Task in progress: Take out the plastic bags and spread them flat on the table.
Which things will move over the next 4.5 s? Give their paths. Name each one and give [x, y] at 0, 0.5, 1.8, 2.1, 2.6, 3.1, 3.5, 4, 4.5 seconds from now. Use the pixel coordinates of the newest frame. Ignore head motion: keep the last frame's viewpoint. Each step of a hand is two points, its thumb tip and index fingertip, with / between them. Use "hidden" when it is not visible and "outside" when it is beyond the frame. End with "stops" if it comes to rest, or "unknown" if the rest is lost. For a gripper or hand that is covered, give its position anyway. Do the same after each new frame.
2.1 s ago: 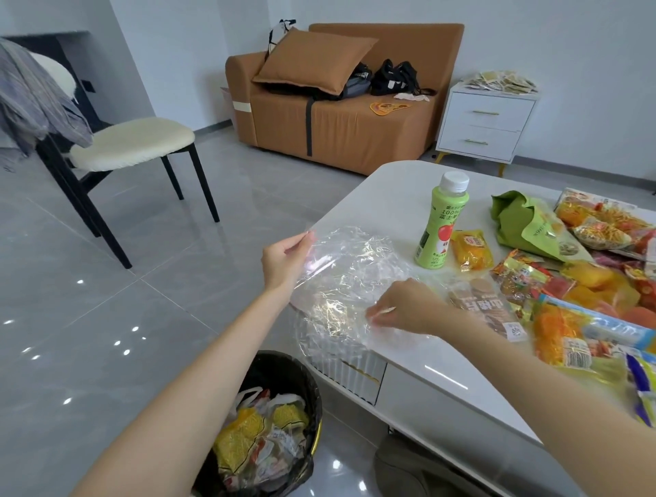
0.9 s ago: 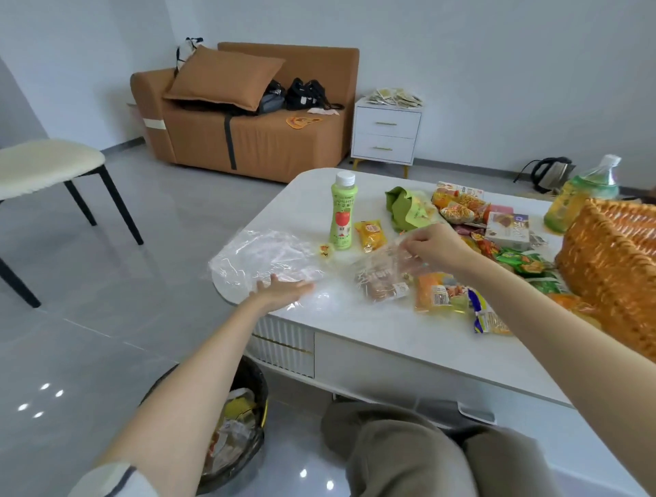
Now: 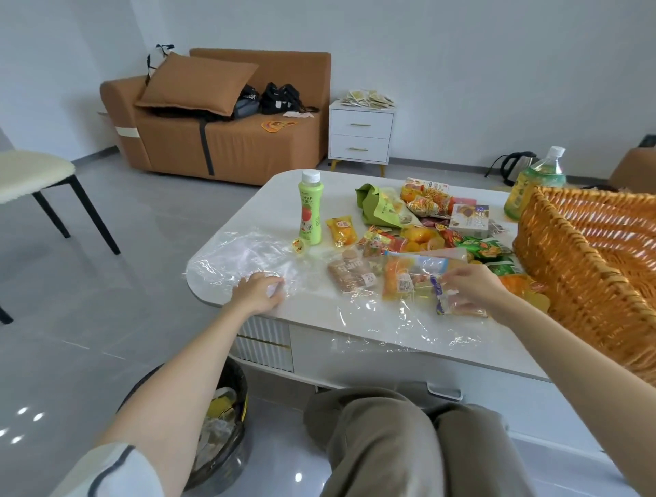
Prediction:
clear plastic bag: [395, 302] [416, 257] [420, 336] [419, 351] [431, 390] [447, 393] [427, 406] [427, 375] [416, 336]
left hand: [283, 290]/[282, 279] [353, 267]/[341, 269] [411, 287]/[402, 243] [406, 308]/[405, 266] [410, 358]/[416, 335] [418, 346]/[419, 345] [430, 337]/[437, 331] [384, 285]/[392, 279] [373, 290]/[379, 288]
right hand: [451, 279]/[441, 283] [478, 259]/[461, 257] [455, 302]/[455, 312] [441, 326]/[439, 328] [445, 341]/[436, 344] [477, 329]/[471, 323] [438, 380]/[433, 363] [472, 357]/[445, 332] [485, 324]/[486, 307]

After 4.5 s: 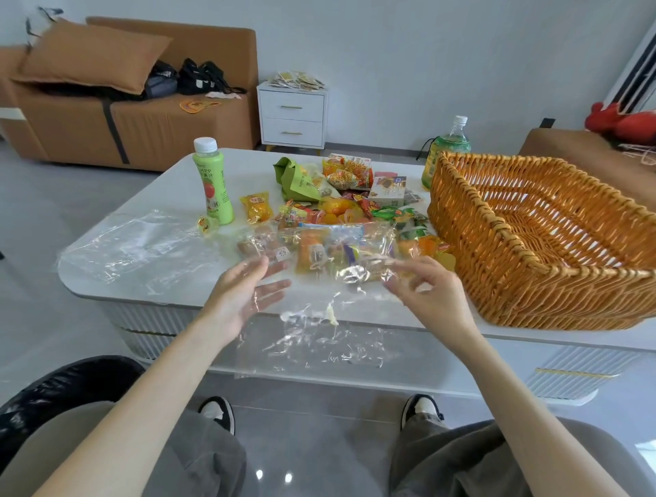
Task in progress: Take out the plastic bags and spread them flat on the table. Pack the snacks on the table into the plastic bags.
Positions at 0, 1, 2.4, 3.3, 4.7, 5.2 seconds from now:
clear plastic bag: [318, 302] [329, 334] [312, 351] [301, 330] [291, 307] [304, 345]
left hand: [270, 259]/[278, 256] [302, 260]/[322, 252] [266, 260]/[282, 267] [254, 260]/[271, 270] [232, 263]/[249, 266] [237, 244]/[238, 214]
right hand: [385, 282]/[384, 264] [359, 305]/[326, 275] [318, 378]/[312, 283] [314, 348]/[310, 265] [345, 263]/[321, 273] [344, 275]/[334, 284]

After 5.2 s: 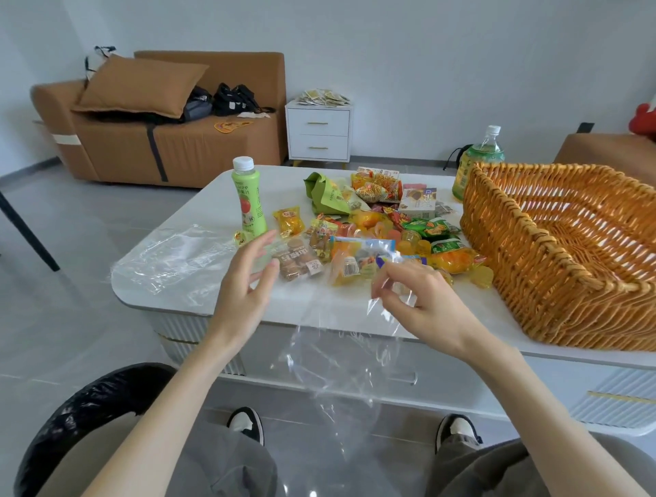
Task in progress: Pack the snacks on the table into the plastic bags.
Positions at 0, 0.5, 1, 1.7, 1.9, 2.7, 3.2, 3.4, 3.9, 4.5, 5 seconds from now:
clear plastic bag: [343, 359] [354, 401] [308, 385] [292, 388] [305, 391] [314, 408] [345, 410] [363, 394] [337, 414] [370, 370] [361, 286]
orange wrapped snack cake: [345, 262] [345, 262] [345, 262] [340, 249] [361, 314] [349, 381] [361, 388] [365, 385] [334, 413] [370, 384] [329, 299]
left hand: [276, 258]/[278, 229] [343, 325]/[340, 325] [318, 334]/[321, 345] [302, 335]/[304, 347] [308, 339]/[310, 352] [344, 352]/[344, 354] [351, 370]/[354, 371] [340, 374]/[336, 376] [369, 356]/[372, 356] [354, 308]/[340, 261] [306, 268]/[339, 270]
right hand: [382, 289]/[372, 298] [377, 329]/[368, 336] [360, 259]/[354, 243] [341, 265]/[360, 236] [375, 328]/[366, 296] [370, 331]/[380, 319] [403, 360]/[410, 339] [407, 333]/[410, 326] [391, 350]/[398, 309] [413, 298]/[419, 307] [428, 247]/[434, 252]

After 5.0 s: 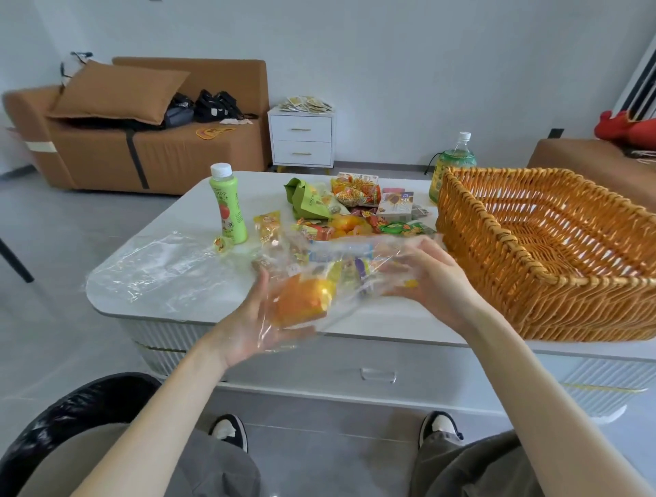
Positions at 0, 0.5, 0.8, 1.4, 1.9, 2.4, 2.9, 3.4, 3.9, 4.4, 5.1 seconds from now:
clear plastic bag: [333, 287] [347, 293] [337, 290] [347, 306] [347, 310] [357, 282] [325, 247] [321, 259] [321, 265] [350, 273] [344, 278]
orange wrapped snack cake: [301, 299] [315, 313] [314, 310] [317, 327] [315, 333] [314, 310] [285, 267] [285, 273] [295, 282] [319, 297] [323, 312]
orange wrapped snack cake: [427, 261] [427, 261] [427, 261] [427, 261] [427, 261] [427, 261] [422, 259] [421, 227] [391, 265] [328, 259] [314, 276]
left hand: [277, 270]/[313, 272] [305, 283]/[318, 276] [301, 278]/[314, 279] [305, 274]/[324, 282] [298, 271]/[323, 271] [317, 284]/[325, 267] [281, 241]/[292, 253] [280, 242]/[291, 247] [291, 245]/[304, 245] [309, 248]/[314, 241] [305, 242]/[317, 244]
right hand: [397, 248]/[402, 252] [400, 261]/[424, 254] [370, 282]/[379, 273] [332, 321]/[323, 307] [331, 331]/[320, 320] [315, 308]/[320, 303] [441, 256]/[426, 240] [422, 236]/[428, 218] [388, 257]/[382, 258] [338, 258]/[345, 253] [333, 260]/[325, 265]

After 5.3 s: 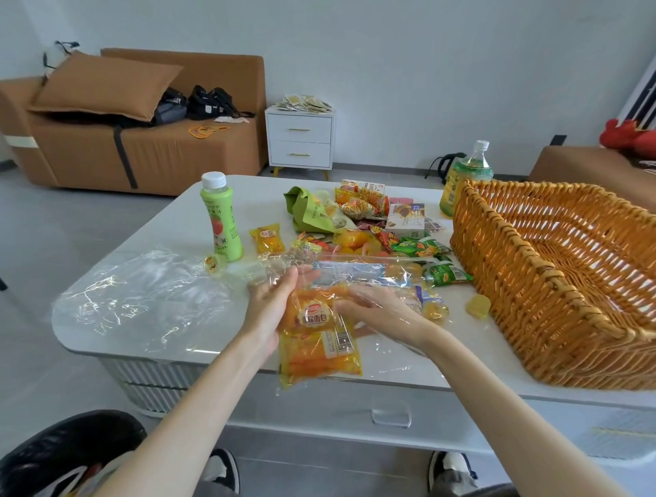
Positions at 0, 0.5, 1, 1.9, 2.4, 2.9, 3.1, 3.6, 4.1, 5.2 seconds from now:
clear plastic bag: [354, 318] [294, 319] [293, 311] [294, 313] [305, 319] [303, 328] [308, 320] [313, 314] [329, 321] [328, 308]
orange wrapped snack cake: [320, 354] [270, 352] [286, 346] [276, 348] [268, 345] [276, 353] [289, 351] [305, 344] [313, 355] [307, 347]
orange wrapped snack cake: [313, 312] [261, 310] [250, 298] [233, 311] [275, 307] [271, 313] [286, 310] [302, 307] [309, 318] [304, 311]
orange wrapped snack cake: [353, 239] [353, 239] [353, 239] [360, 212] [379, 283] [328, 279] [317, 279] [310, 280] [315, 282] [309, 273]
left hand: [298, 268]/[313, 271] [240, 279]/[211, 277] [314, 309]/[304, 278] [294, 277]/[297, 274] [289, 270]/[291, 263] [260, 266]/[243, 255] [266, 272]/[249, 271] [276, 265]/[274, 263] [293, 262]/[273, 255] [308, 254]/[297, 265]
right hand: [336, 301]/[332, 310] [333, 305]/[332, 307] [365, 247]/[363, 239] [386, 208]/[378, 198] [401, 277]/[394, 273] [349, 293]/[340, 290] [342, 289]/[333, 288] [329, 282]/[325, 283] [332, 284]/[336, 262] [335, 282]/[336, 266]

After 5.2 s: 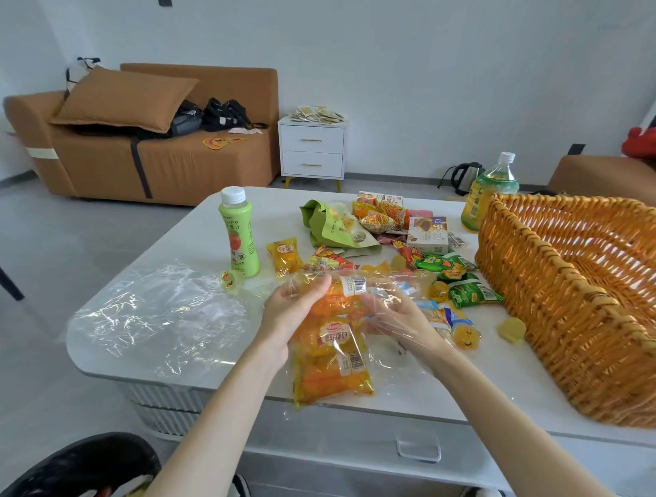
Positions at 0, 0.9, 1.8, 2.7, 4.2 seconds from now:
clear plastic bag: [354, 333] [297, 335] [264, 330] [275, 343] [294, 297]
orange wrapped snack cake: [332, 376] [266, 375] [229, 371] [212, 375] hidden
orange wrapped snack cake: [328, 335] [263, 332] [232, 334] [191, 340] hidden
orange wrapped snack cake: [333, 294] [266, 296] [215, 308] [200, 309] hidden
yellow wrapped snack cake: [285, 256] [285, 256] [285, 256] [284, 250] [339, 202]
left hand: [334, 276]/[319, 285] [268, 273]/[243, 268] [247, 332]/[235, 292] [260, 288]/[258, 265] [337, 186]/[333, 190]
right hand: [361, 305]/[362, 287] [320, 300]/[338, 293] [284, 312]/[290, 311] [288, 257]/[281, 243] [370, 220]/[378, 214]

